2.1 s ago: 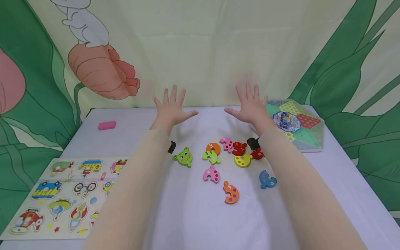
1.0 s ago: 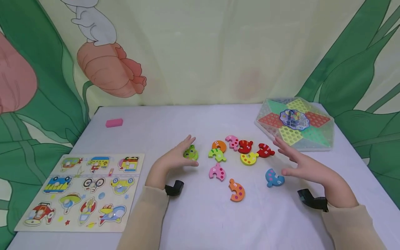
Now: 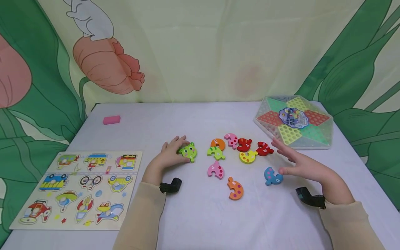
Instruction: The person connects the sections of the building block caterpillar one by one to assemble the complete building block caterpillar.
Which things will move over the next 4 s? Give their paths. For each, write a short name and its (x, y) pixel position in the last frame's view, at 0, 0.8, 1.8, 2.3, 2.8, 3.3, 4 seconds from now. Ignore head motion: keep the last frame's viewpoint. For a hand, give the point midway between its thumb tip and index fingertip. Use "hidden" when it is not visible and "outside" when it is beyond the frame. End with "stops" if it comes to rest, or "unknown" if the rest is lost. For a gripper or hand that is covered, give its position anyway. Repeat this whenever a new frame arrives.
right hand: (277, 155) (261, 148) (246, 145) (244, 144) (244, 145) (245, 144) (238, 148)

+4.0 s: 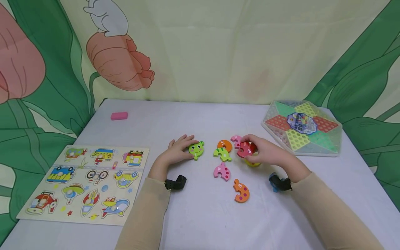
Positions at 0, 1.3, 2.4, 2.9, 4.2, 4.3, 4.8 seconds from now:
red caterpillar body block: (246, 149) (199, 164) (197, 162) stops
right hand: (245, 151) (203, 163) (201, 161) (201, 161) (202, 162) (207, 157) (241, 156)

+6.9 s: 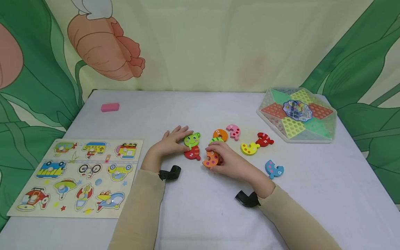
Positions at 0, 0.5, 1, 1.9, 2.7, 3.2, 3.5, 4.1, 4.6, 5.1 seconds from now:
orange dotted caterpillar block: (211, 160) (201, 157) stops
pink dotted caterpillar block: (218, 161) (218, 161) (218, 161) (218, 161) (218, 161) (218, 161) (218, 160) (218, 151) (210, 146) (207, 147)
right hand: (210, 160) (201, 159) (200, 160) (204, 157) (230, 143) (221, 159) (218, 162) (218, 153) (210, 147) (207, 148)

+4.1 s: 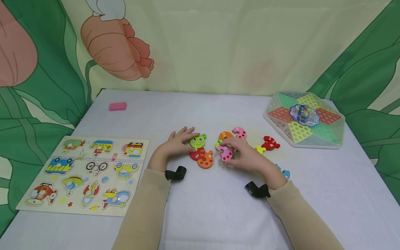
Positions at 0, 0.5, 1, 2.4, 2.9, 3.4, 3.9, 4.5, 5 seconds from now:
pink dotted caterpillar block: (225, 153) (217, 148) (214, 149) (214, 152) stops
light green caterpillar body block: (219, 144) (219, 144) (219, 144) (219, 144) (219, 144) (219, 144) (219, 144) (219, 144) (230, 144)
right hand: (224, 155) (216, 149) (213, 150) (214, 153) (213, 153) (215, 152) (218, 152) (232, 143) (231, 147)

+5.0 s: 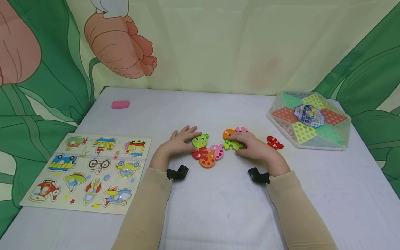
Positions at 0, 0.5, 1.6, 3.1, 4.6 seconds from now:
light green caterpillar body block: (233, 144) (233, 145) (229, 144) (224, 144) (223, 146)
right hand: (233, 147) (233, 147) (227, 146) stops

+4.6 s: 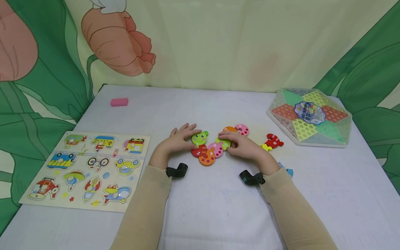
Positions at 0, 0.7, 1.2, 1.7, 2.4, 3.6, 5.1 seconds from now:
blue dotted caterpillar block: (287, 171) (287, 171) (287, 171) (287, 171) (283, 171) (249, 151) (238, 149)
right hand: (224, 144) (227, 141) (260, 127) (283, 169) (282, 174) (247, 152) (234, 149)

